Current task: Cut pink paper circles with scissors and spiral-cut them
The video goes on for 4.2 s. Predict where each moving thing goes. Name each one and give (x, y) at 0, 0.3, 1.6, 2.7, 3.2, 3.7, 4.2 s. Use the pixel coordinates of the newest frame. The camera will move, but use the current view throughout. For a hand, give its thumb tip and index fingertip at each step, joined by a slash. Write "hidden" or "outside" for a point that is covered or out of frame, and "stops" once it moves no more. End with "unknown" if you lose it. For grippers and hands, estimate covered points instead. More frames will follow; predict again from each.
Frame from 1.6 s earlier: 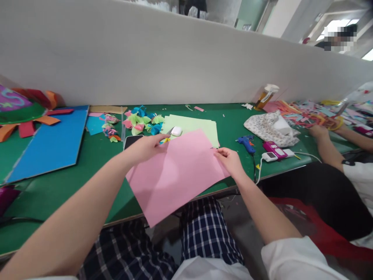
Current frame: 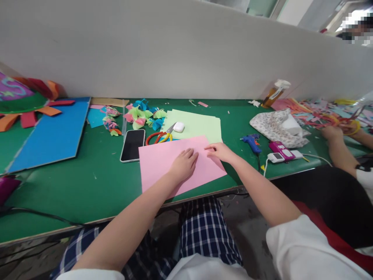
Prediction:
large pink paper sheet: (175, 165) (175, 164) (172, 163) (173, 164) (177, 166) (165, 177) (165, 177)
small pink paper piece: hidden hidden (209, 172) (220, 200) (212, 179) (205, 162) (190, 159)
left hand: (195, 160)/(198, 154) (195, 160)/(198, 155) (195, 160)/(198, 155) (195, 160)/(198, 154) (196, 164)/(198, 160) (201, 165)/(185, 148) (188, 167)/(171, 155)
right hand: (208, 154)/(204, 150) (207, 155)/(205, 157) (210, 173)/(210, 177) (232, 216)/(231, 224) unknown

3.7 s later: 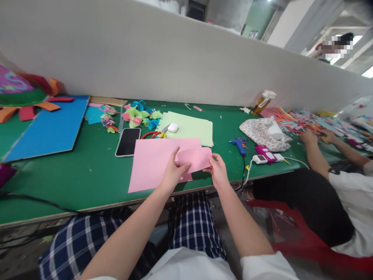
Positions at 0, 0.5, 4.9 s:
large pink paper sheet: (160, 163) (160, 163) (182, 171)
small pink paper piece: (194, 159) (181, 156) (214, 145)
left hand: (190, 162)/(177, 147) (177, 163)/(163, 152) unknown
right hand: (209, 155)/(210, 157) (193, 167)/(199, 148) (188, 146)/(189, 143)

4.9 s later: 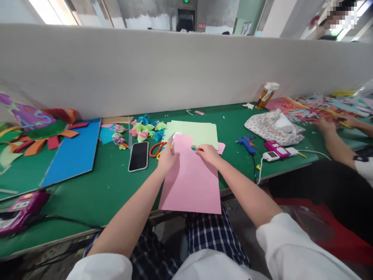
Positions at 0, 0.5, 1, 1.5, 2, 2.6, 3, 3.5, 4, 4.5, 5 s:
large pink paper sheet: (191, 179) (197, 186) (198, 185) (198, 185) (198, 186) (195, 185) (193, 186) (193, 184) (186, 173) (191, 173) (187, 173)
right hand: (194, 152)/(195, 149) (189, 156)/(189, 152) (189, 158)/(189, 154) (191, 159)/(192, 159) (193, 160)/(192, 160) (195, 167)/(194, 169) (195, 177)/(194, 177) unknown

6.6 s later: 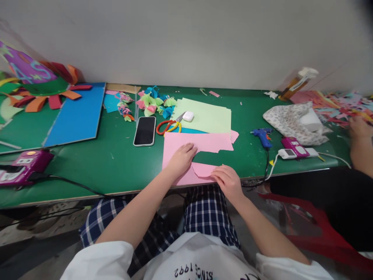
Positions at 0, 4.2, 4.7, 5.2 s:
large pink paper sheet: (190, 156) hidden hidden (216, 130)
small pink paper piece: (206, 171) (203, 147) stops
light green paper sheets: (205, 116) (207, 112) (203, 96) (207, 108)
left hand: (194, 153)/(198, 150) (202, 127)/(212, 123) (195, 113)/(192, 111) (202, 128)/(203, 117)

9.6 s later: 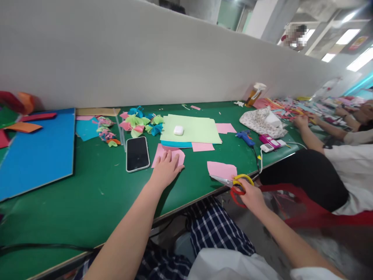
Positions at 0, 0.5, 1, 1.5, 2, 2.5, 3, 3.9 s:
small pink paper piece: hidden (212, 176) (177, 149) (151, 132) (150, 133) (154, 133) (154, 133) (143, 133)
small pink paper piece: (168, 157) (167, 165) stops
red and yellow scissors: hidden (232, 180) (209, 140) (182, 146) (179, 146) (179, 153) (179, 152) (175, 152)
left hand: (181, 165)/(178, 155) (197, 157)/(196, 170) (175, 150)/(171, 151) (149, 134)/(144, 137) (146, 136)/(138, 134) (149, 138)/(139, 132) (150, 137)/(139, 131) (131, 135)/(108, 126)

